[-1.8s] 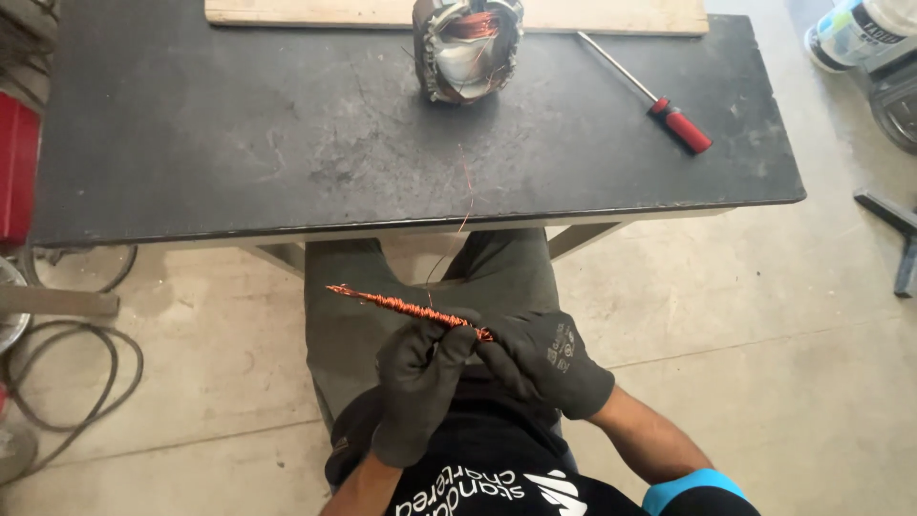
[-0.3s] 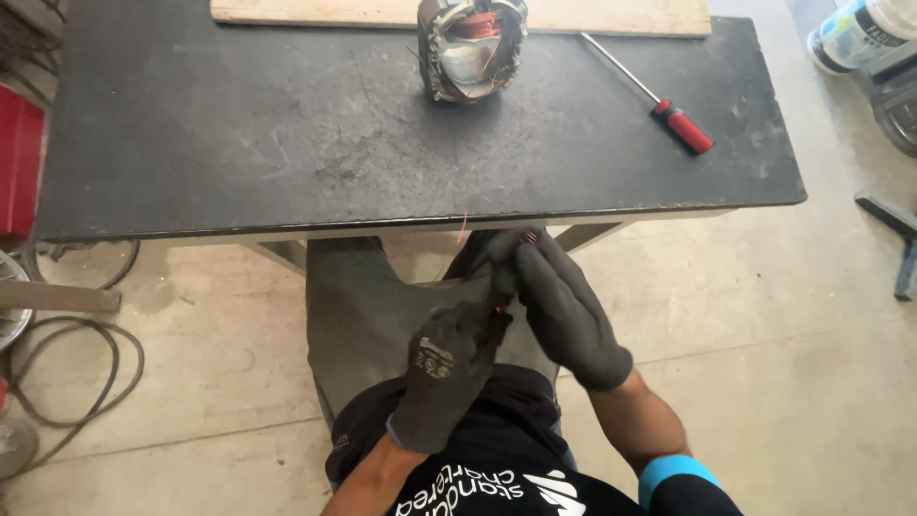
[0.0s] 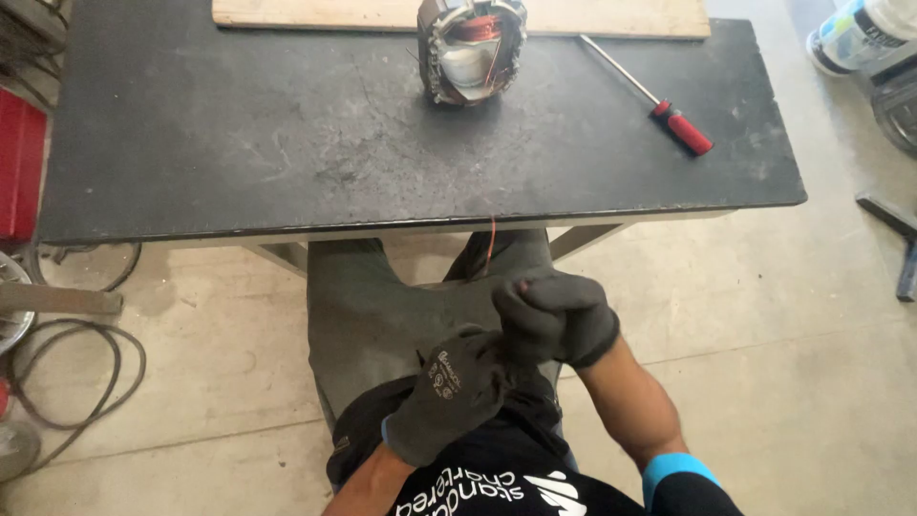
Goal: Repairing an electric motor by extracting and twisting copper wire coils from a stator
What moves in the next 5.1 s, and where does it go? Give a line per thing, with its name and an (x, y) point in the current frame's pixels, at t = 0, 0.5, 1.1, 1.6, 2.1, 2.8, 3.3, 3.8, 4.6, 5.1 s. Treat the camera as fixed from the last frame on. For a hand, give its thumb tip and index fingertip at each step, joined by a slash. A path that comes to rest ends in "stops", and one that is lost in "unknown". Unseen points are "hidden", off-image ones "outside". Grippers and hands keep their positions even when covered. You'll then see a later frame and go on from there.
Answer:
twisted copper wire bundle: (513, 327) hidden hidden (401, 296) (415, 296) (421, 298) (416, 312) (428, 290) (428, 304) (423, 305)
left hand: (502, 371)/(509, 352) (495, 365)/(503, 341) (510, 366)/(502, 334) (457, 317)/(471, 323) (465, 338)/(479, 332) (472, 335)/(484, 325) (471, 322)/(486, 324) (477, 321)/(486, 322) (482, 337)/(493, 322) (474, 315)/(485, 313)
right hand: (510, 297)/(543, 311) (536, 348)/(563, 362) (502, 321)/(535, 341) (502, 319)/(493, 300) (489, 342)/(470, 335) (485, 352)/(464, 315) (491, 328)/(518, 358) (495, 330)/(507, 361) (505, 343)/(501, 352) (490, 337)/(494, 326)

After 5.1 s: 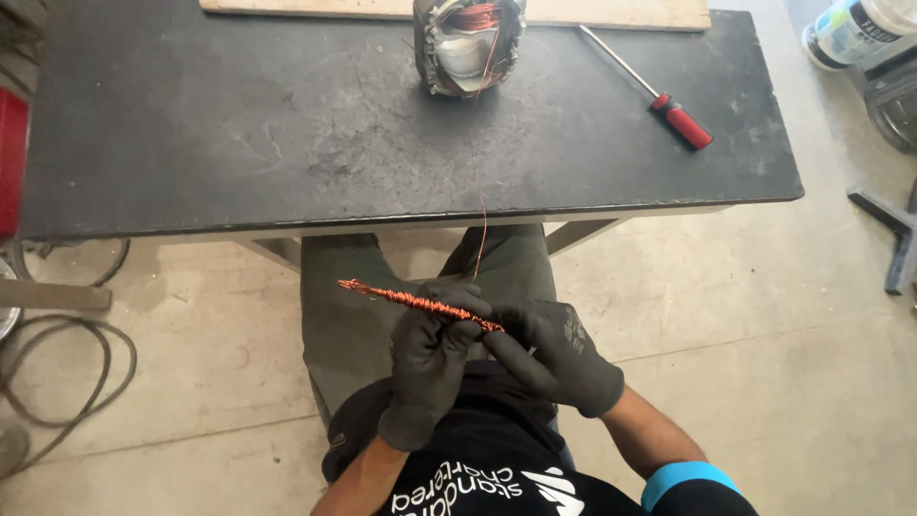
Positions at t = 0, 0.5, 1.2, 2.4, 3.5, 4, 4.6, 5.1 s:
twisted copper wire bundle: (421, 302) (432, 290) (434, 257) (440, 254) (439, 232) (450, 213) stops
left hand: (474, 313)/(484, 311) (489, 298)/(493, 299) (472, 267)/(485, 270) (484, 268)/(499, 274) (475, 239)/(495, 252) (489, 238)/(499, 263) (479, 222)/(493, 227) (491, 208)/(500, 217)
right hand: (489, 336)/(493, 324) (508, 296)/(526, 338) (499, 304)/(500, 274) (513, 284)/(535, 314) (511, 269)/(531, 297) (502, 273)/(509, 282) (495, 254)/(500, 232) (511, 242)/(523, 268)

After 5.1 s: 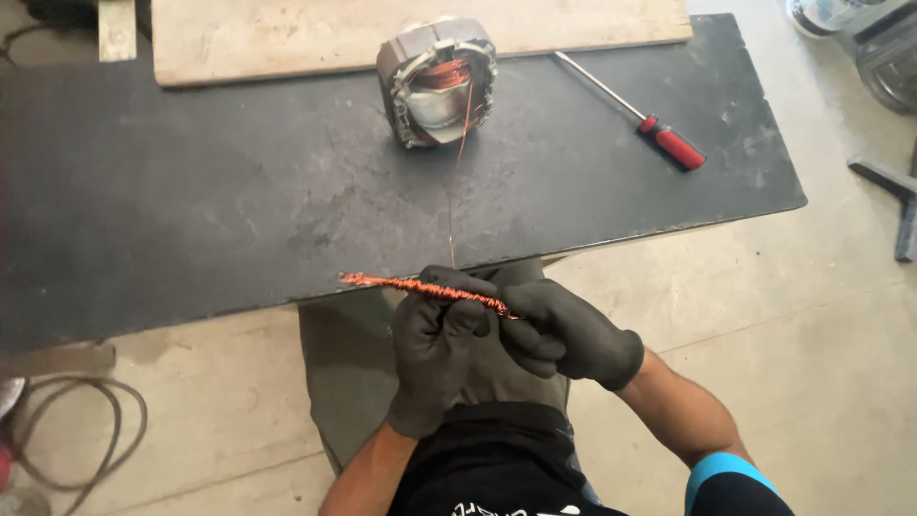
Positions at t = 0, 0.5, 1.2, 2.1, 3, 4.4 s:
twisted copper wire bundle: (430, 290) (420, 275) (411, 268) (407, 255) (423, 225) (427, 203)
left hand: (477, 290)/(488, 293) (466, 279)/(485, 289) (449, 272)/(468, 274) (451, 252)/(479, 268) (455, 232)/(463, 234) (469, 215)/(478, 219)
right hand: (503, 310)/(519, 336) (486, 303)/(496, 285) (481, 290)/(486, 288) (491, 264)/(509, 290) (489, 257)/(490, 245) (500, 236)/(500, 273)

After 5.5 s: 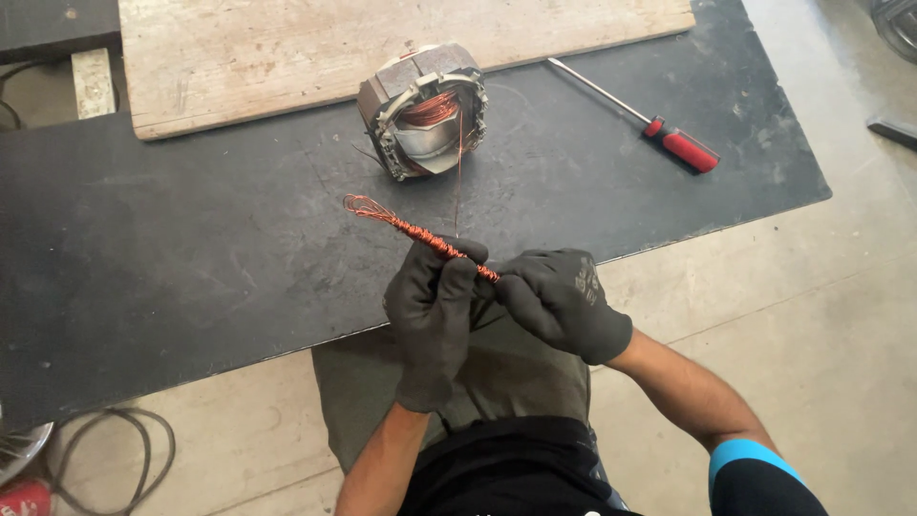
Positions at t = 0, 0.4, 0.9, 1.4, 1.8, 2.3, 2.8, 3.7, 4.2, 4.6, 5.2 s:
twisted copper wire bundle: (424, 236) (429, 249) (433, 283) (445, 313) (451, 310) (460, 306) (467, 300) (472, 273) (475, 265) (480, 259) (466, 237)
left hand: (465, 251)/(475, 253) (466, 243)/(477, 240) (410, 288)/(413, 263) (434, 322)/(434, 300) (427, 320)/(435, 302) (414, 338)/(415, 324) (412, 308)/(432, 333) (413, 286)/(431, 305) (418, 274)/(444, 307) (418, 283)/(439, 280) (402, 242)/(414, 249)
right hand: (503, 277)/(500, 289) (505, 268)/(511, 281) (510, 273)/(544, 316) (517, 279)/(510, 298) (516, 296)/(516, 276) (523, 286)/(520, 270) (529, 265)/(527, 281) (535, 233)/(548, 271) (540, 221)/(539, 257) (541, 213)/(547, 257) (527, 206)/(545, 252)

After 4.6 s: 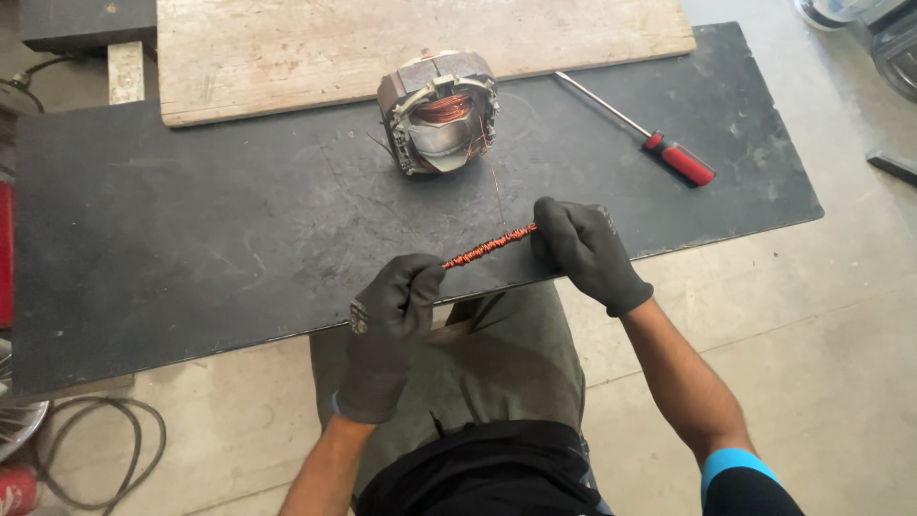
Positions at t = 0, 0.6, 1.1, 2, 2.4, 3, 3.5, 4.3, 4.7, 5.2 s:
twisted copper wire bundle: (483, 249) (471, 227) (457, 225) (456, 204) (470, 189) (458, 179) (456, 173) (441, 164) stops
left hand: (423, 268)/(442, 268) (410, 225)/(420, 236) (398, 217)/(415, 248) (402, 203)/(412, 235) (412, 199)/(414, 210) (403, 178)/(415, 231) (404, 187)/(404, 182) (383, 173)/(379, 192) (395, 176)/(400, 194) (400, 182)/(402, 186)
right hand: (542, 208)/(546, 252) (530, 201)/(545, 247) (516, 199)/(520, 233) (517, 169)/(508, 202) (531, 150)/(520, 201) (526, 153)/(508, 146) (517, 145)/(504, 168) (493, 128)/(491, 164) (476, 181)/(483, 122) (468, 173)/(479, 115)

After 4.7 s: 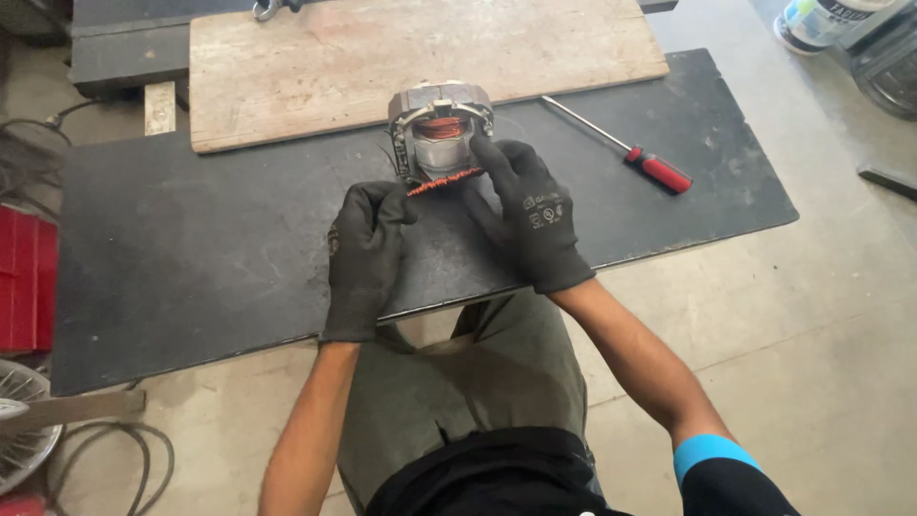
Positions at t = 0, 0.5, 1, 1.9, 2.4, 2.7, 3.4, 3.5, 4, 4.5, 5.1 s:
twisted copper wire bundle: (444, 181) (441, 183) (441, 170) (423, 272) (421, 377) (453, 368) (468, 357) (469, 355) (481, 345) (487, 336) (482, 331)
left hand: (399, 188)/(403, 205) (403, 191)/(405, 196) (410, 159)/(410, 158) (378, 280)/(374, 279) (382, 404)/(382, 392) (402, 384)/(402, 370) (433, 371)/(429, 355) (436, 370)/(431, 355) (420, 349)/(434, 360) (433, 346)/(444, 334) (432, 345)/(440, 334)
right hand: (470, 193)/(475, 141) (464, 187)/(472, 136) (446, 187)/(464, 146) (449, 284)/(448, 233) (470, 385)/(442, 345) (506, 375)/(500, 351) (528, 358)/(520, 342) (533, 353)/(520, 343) (525, 348)/(521, 329) (541, 329)/(539, 351) (535, 319)/(520, 324)

